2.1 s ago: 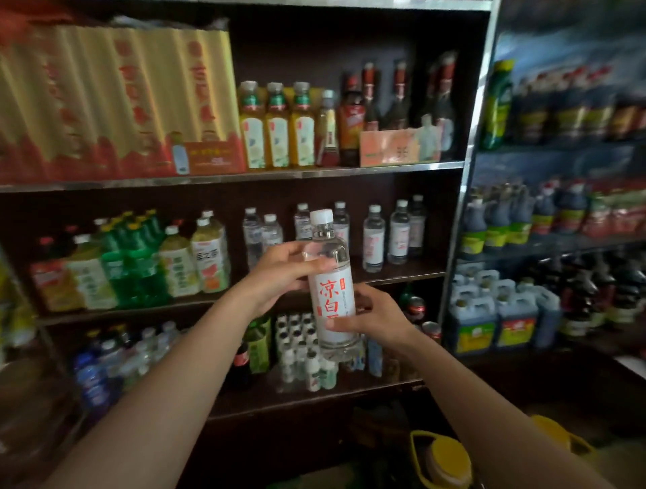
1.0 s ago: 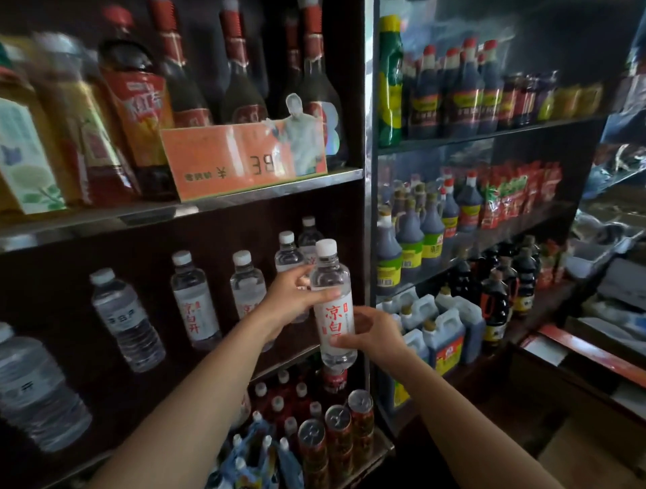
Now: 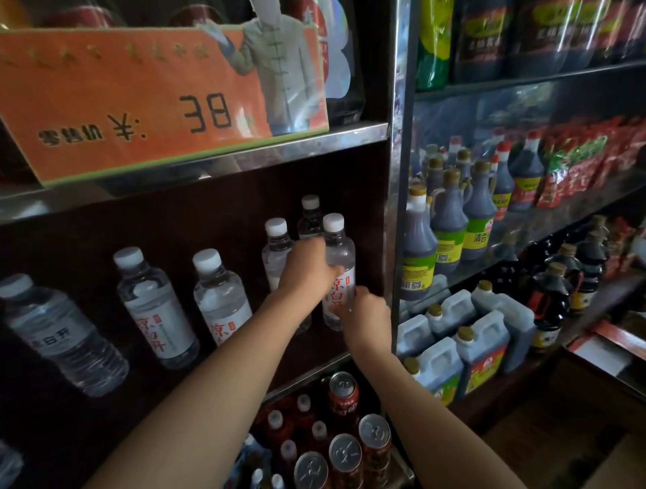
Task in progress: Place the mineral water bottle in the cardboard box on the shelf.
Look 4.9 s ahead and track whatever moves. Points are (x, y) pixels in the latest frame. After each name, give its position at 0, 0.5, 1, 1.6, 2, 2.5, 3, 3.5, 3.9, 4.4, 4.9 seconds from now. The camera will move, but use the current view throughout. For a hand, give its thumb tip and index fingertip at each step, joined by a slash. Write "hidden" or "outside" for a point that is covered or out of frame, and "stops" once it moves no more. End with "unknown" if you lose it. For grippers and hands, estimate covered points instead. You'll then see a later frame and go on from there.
clear water bottle with red-lettered white label: (281, 266) (281, 266) (281, 266) (287, 279) (295, 285) (353, 288) (352, 282) (354, 290) (355, 355) hidden hidden
left hand: (339, 263)/(331, 250) (333, 246)/(328, 244) (303, 227)/(298, 204) (289, 253)/(285, 240) (296, 257)/(295, 249) (357, 266)/(337, 254) (360, 258)/(344, 246) (344, 280)/(325, 279) outside unknown
right hand: (338, 303)/(353, 298) (341, 289)/(352, 287) (320, 295)/(341, 281) (286, 315)/(308, 278) (288, 319)/(308, 286) (343, 321)/(362, 299) (345, 311)/(372, 305) (355, 320)/(380, 301) outside/(301, 434) unknown

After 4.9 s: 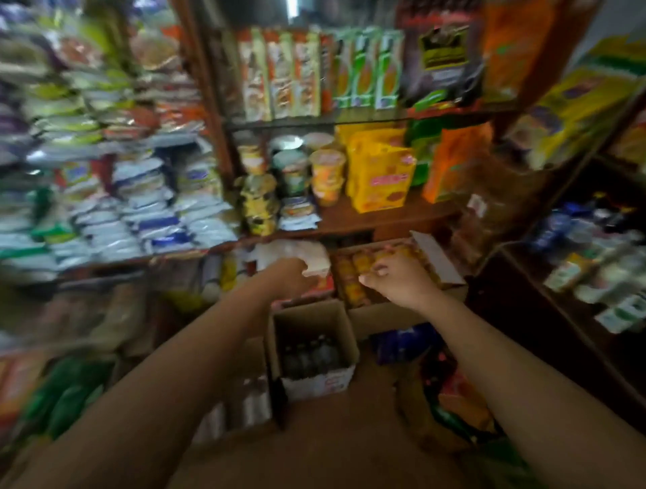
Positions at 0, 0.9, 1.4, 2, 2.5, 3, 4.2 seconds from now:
clear water bottle with red-lettered white label: hidden (244, 403) (244, 403) (245, 402) (223, 367) (254, 267) outside
left hand: (321, 277)/(305, 270) (208, 356)/(209, 359) (242, 379)/(243, 381) (248, 381)/(250, 384) (230, 342)/(230, 345) (261, 251)/(272, 243) unknown
right hand: (355, 274)/(371, 275) (218, 369)/(230, 372) (238, 415)/(252, 408) (241, 418)/(251, 411) (218, 391)/(236, 371) (244, 294)/(273, 275) outside

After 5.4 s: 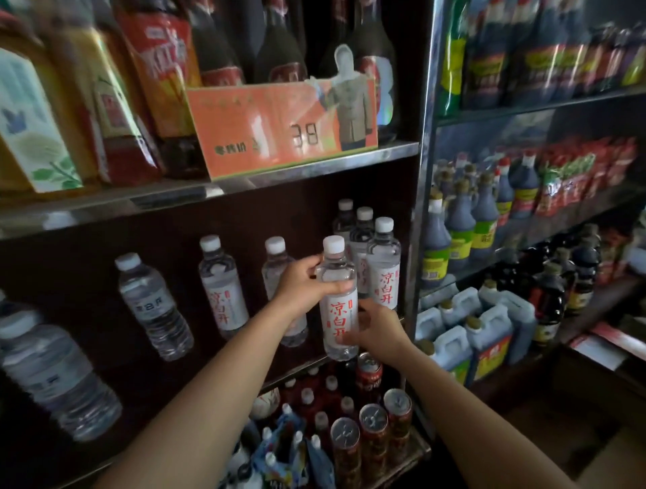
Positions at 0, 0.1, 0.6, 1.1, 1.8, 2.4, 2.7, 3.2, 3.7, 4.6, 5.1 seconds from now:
clear water bottle with red-lettered white label: (338, 299) (339, 296) (332, 268) (327, 249) (325, 245) (320, 271) stops
left hand: (354, 285)/(342, 259) (355, 284)/(343, 259) (345, 255)/(333, 238) (339, 239)/(325, 223) (337, 244)/(318, 240) (264, 410)/(246, 380) unknown
right hand: (337, 341)/(346, 312) (339, 337)/(347, 311) (337, 297)/(349, 287) (339, 280)/(341, 270) (331, 274)/(338, 265) (321, 386)/(326, 364) outside unknown

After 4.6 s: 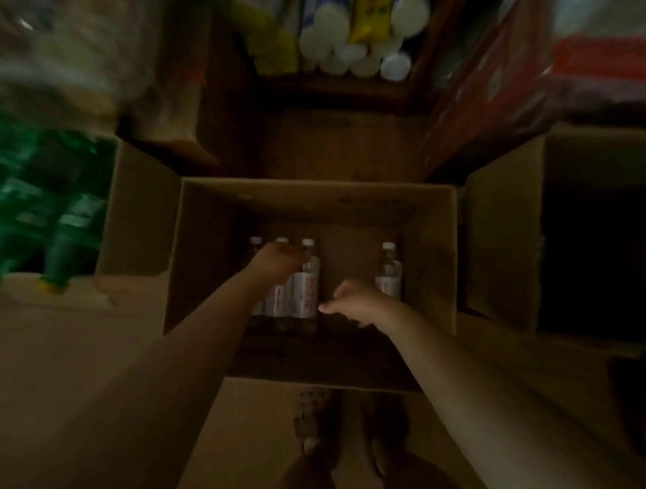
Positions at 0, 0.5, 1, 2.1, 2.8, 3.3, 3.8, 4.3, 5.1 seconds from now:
left hand: (311, 253)/(304, 257) (319, 248)/(312, 247) (325, 229)/(316, 229) unknown
right hand: (322, 306)/(329, 302) (296, 315)/(304, 297) (302, 313)/(321, 288) unknown

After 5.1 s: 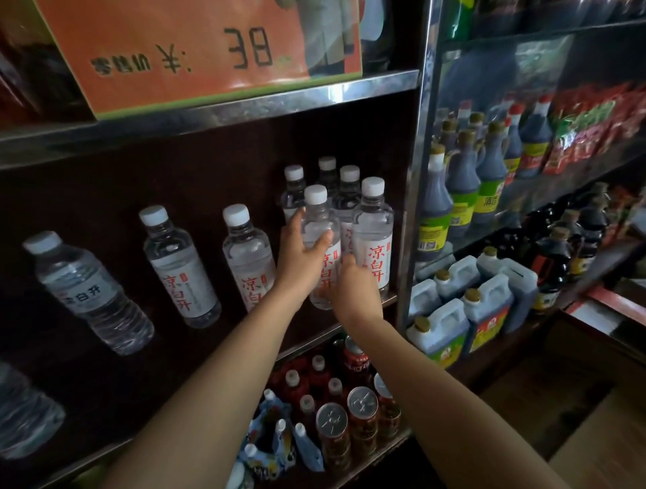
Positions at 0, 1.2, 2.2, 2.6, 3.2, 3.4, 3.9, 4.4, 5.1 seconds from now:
clear water bottle with red-lettered white label: (321, 248) (320, 220) stops
left hand: (334, 229)/(308, 204) (235, 347)/(235, 327) unknown
right hand: (318, 289)/(338, 267) (303, 349)/(315, 338) unknown

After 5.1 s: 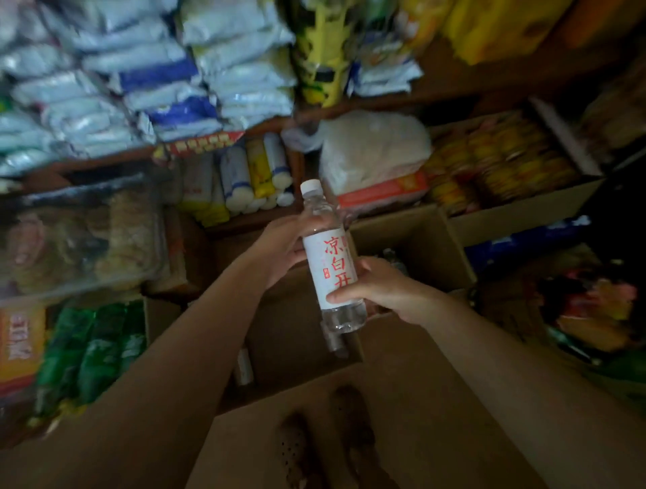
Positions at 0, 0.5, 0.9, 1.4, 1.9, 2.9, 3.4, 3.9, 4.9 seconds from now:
clear water bottle with red-lettered white label: (331, 258) outside hidden hidden hidden hidden hidden hidden hidden
right hand: (327, 303)/(331, 277) outside unknown

